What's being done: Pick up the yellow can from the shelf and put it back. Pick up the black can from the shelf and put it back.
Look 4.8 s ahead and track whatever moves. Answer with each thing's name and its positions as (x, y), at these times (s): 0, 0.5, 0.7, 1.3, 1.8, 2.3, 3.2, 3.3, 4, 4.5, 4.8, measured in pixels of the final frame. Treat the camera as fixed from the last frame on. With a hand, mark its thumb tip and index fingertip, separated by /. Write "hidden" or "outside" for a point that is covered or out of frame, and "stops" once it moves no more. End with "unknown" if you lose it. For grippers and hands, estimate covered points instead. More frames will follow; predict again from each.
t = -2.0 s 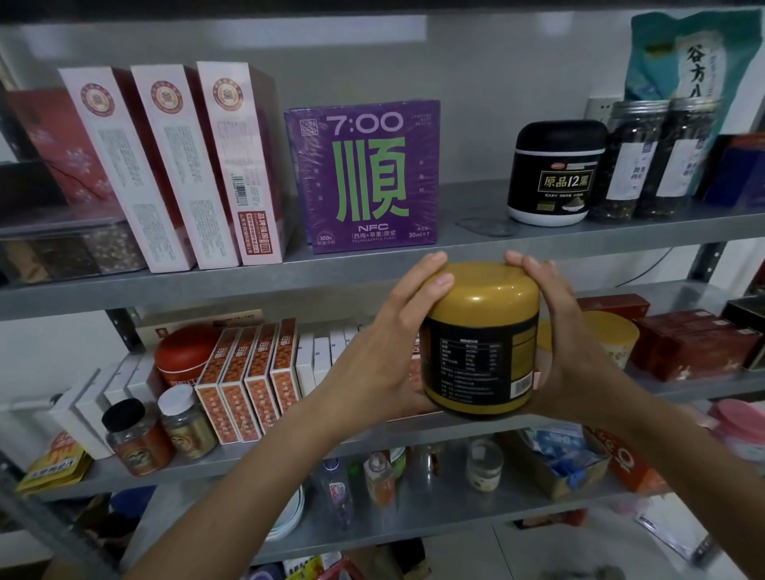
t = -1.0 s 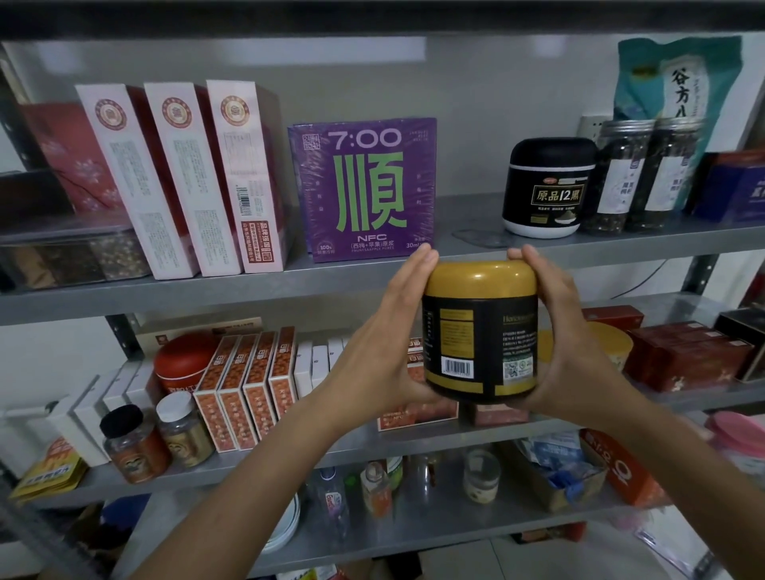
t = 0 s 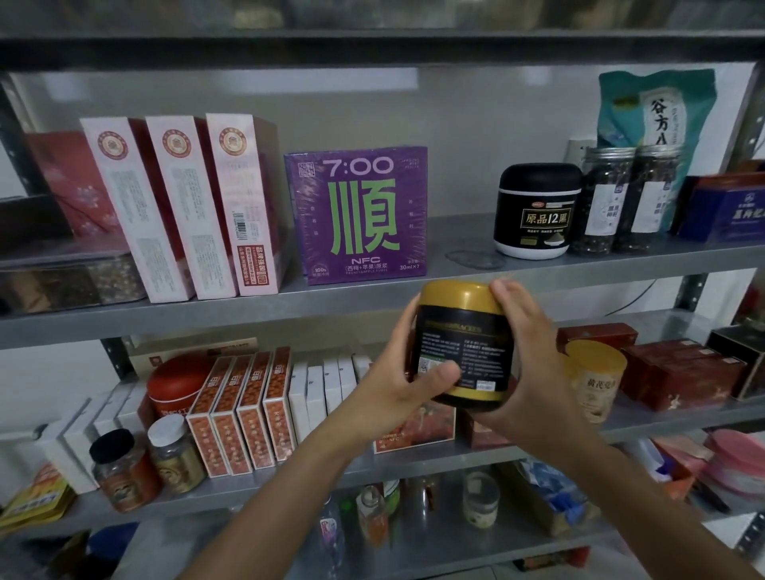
yellow-lidded can with black label: (463, 344) (471, 332) (485, 325) (499, 325) (510, 294) (470, 235) (473, 229) stops
black can with white base: (537, 212) (537, 212) (537, 212) (537, 212) (537, 212) (537, 212) (538, 211) (539, 210) (549, 214) (549, 215) (554, 218)
left hand: (470, 368)/(444, 294) (446, 327)/(473, 322) (454, 318)/(454, 299) (506, 330)/(486, 301) (504, 293)/(491, 263) (437, 323)/(418, 268) (484, 306)/(466, 254) (490, 304)/(469, 252) (484, 302)/(459, 252) stops
right hand: (442, 402)/(487, 282) (462, 417)/(510, 269) (470, 399)/(526, 259) (501, 401)/(522, 247) (515, 361)/(530, 232) (478, 290)/(486, 193) (522, 205)/(533, 167) (526, 206)/(536, 165) (540, 269)/(548, 164) (552, 274)/(543, 176) (562, 282)/(553, 180)

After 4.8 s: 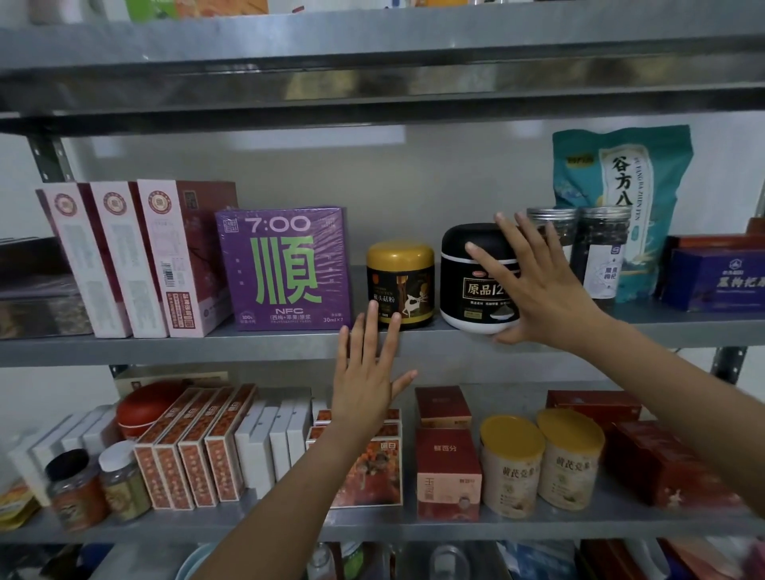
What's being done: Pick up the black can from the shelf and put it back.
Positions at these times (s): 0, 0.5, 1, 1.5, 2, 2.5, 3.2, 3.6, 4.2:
black can with white base: (480, 279) (495, 313) (477, 403) (472, 454) (472, 472) (489, 460) (485, 457) (501, 452) (498, 433)
left hand: (415, 363)/(387, 310) (413, 347)/(400, 300) (423, 354)/(472, 371) (428, 414)/(477, 434) (419, 434)/(467, 443) (428, 425)/(481, 449) (434, 419)/(490, 424) (429, 402)/(468, 414) (453, 403)/(496, 405)
right hand: (496, 345)/(472, 241) (495, 376)/(504, 262) (478, 482)/(477, 353) (477, 534)/(494, 397) (469, 553)/(497, 409) (491, 545)/(523, 405) (490, 553)/(543, 390) (497, 540)/(523, 403) (500, 533)/(559, 360)

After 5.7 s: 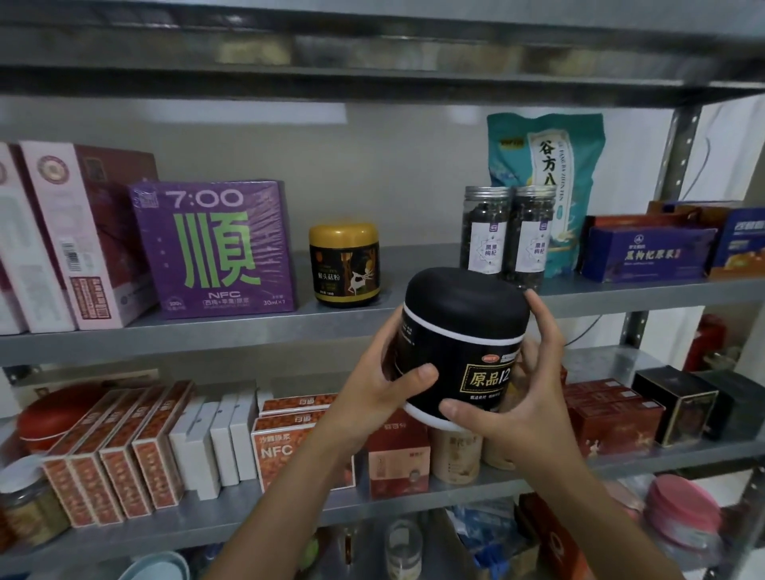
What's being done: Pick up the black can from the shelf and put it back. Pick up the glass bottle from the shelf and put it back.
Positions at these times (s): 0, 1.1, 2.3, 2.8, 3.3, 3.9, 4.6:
black can with white base: (457, 348) (415, 252) (427, 249) stops
clear jar of dark berries with silver lid: (484, 237) (484, 237) (479, 243) (506, 218) (531, 298) (540, 374) (535, 440)
left hand: (450, 366)/(434, 303) (345, 287)/(347, 226) (444, 235)/(416, 206) (506, 222)/(464, 198) (512, 254)/(560, 273) (543, 342)/(604, 372) (529, 404)/(582, 423)
right hand: (442, 415)/(521, 291) (392, 283)/(456, 214) (471, 196)/(479, 187) (513, 161)/(513, 145) (482, 238)/(502, 253) (514, 302)/(508, 316) (497, 386)/(495, 398)

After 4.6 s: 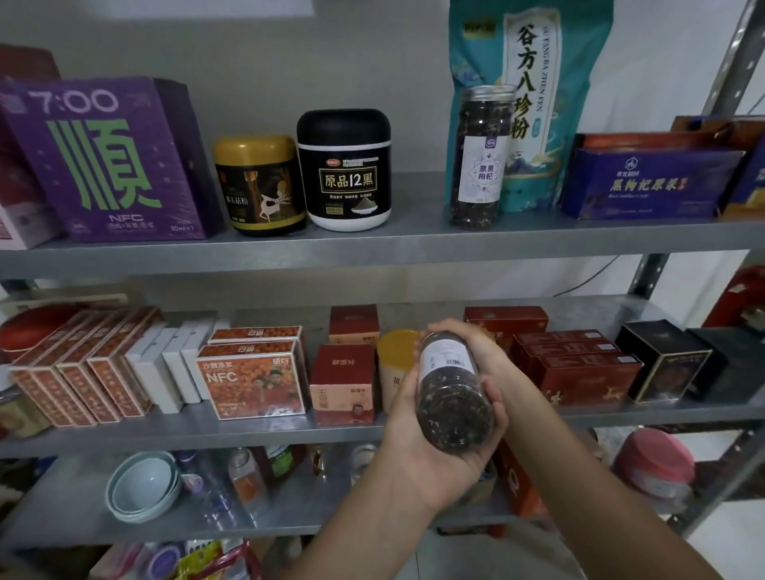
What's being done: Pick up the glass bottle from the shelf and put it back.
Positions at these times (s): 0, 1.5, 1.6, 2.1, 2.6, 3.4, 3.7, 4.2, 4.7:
clear jar of dark berries with silver lid: (451, 389) (495, 344) (493, 328) (434, 170) (427, 162) stops
clear jar of dark berries with silver lid: (482, 158) (482, 158) (482, 158) (482, 158) (483, 159) (487, 318) (492, 414) (480, 425) (493, 405)
left hand: (435, 351)/(496, 375) (491, 373)/(490, 348) (499, 367)/(475, 327) (455, 226)/(420, 181) (442, 203)/(393, 166) (453, 290)/(507, 324) (470, 378)/(521, 432) (458, 399)/(487, 431) (486, 399)/(545, 432)
right hand: (420, 330)/(419, 342) (502, 274)/(484, 254) (497, 260)/(488, 237) (508, 129)/(555, 53) (463, 168)/(516, 75) (474, 295)/(510, 249) (488, 335)/(464, 360) (475, 346)/(464, 373) (497, 322)/(479, 342)

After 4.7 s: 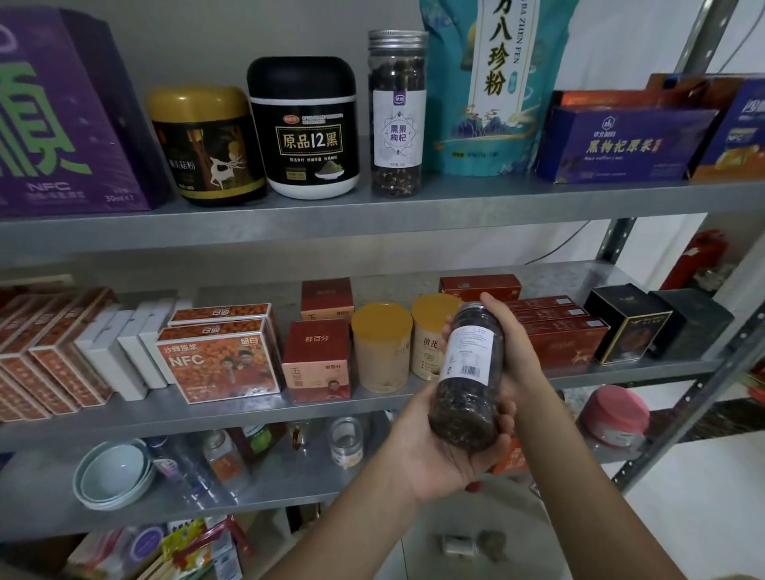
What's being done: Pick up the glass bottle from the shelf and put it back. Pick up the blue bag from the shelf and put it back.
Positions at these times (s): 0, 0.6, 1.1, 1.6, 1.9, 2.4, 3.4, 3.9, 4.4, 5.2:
clear jar of dark berries with silver lid: (469, 375) (476, 343) (476, 299) (488, 242) (507, 101) (448, 115) stops
teal-blue powder bag: (495, 67) (495, 67) (495, 67) (495, 67) (495, 67) (495, 67) (492, 72) (493, 77) outside outside
left hand: (462, 371)/(519, 401) (441, 343)/(488, 366) (460, 335)/(470, 327) (485, 294)/(475, 253) (439, 122)/(418, 42) (402, 108)/outside (422, 99)/(439, 15) (421, 97)/(436, 15) (414, 90)/(435, 15) (458, 105)/(434, 26)
right hand: (472, 292)/(454, 314) (497, 286)/(484, 266) (505, 262)/(495, 227) (501, 206)/(521, 148) (509, 78)/(539, 2) (435, 89)/(455, 28) (484, 131)/(497, 4) (525, 70)/(508, 62) (548, 13)/outside outside

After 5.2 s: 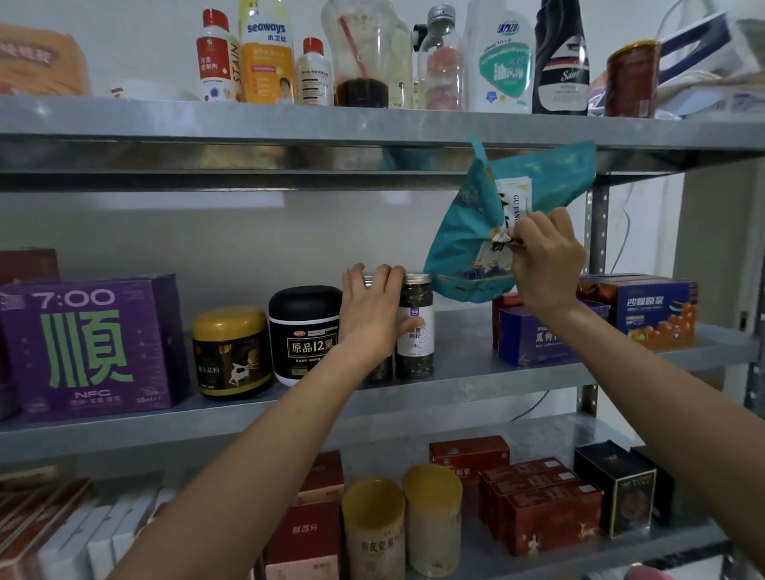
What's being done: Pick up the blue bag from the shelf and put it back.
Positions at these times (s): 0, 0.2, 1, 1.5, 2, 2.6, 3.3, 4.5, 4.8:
teal-blue powder bag: (502, 222) (513, 219) (513, 279) (528, 404) (508, 490) (509, 521) (540, 549) (553, 517) (594, 498)
left hand: (421, 315)/(398, 268) (422, 312)/(399, 266) (505, 380)/(496, 342) (509, 506)/(509, 462) outside/(492, 533) outside/(499, 572) outside (524, 537)/(499, 489) (570, 558)/(533, 482)
right hand: (527, 232)/(521, 244) (541, 228)/(534, 240) (550, 283)/(561, 259) (582, 527)/(549, 440) outside/(534, 535) outside (572, 538)/(568, 508) outside/(562, 574) outside/(609, 561)

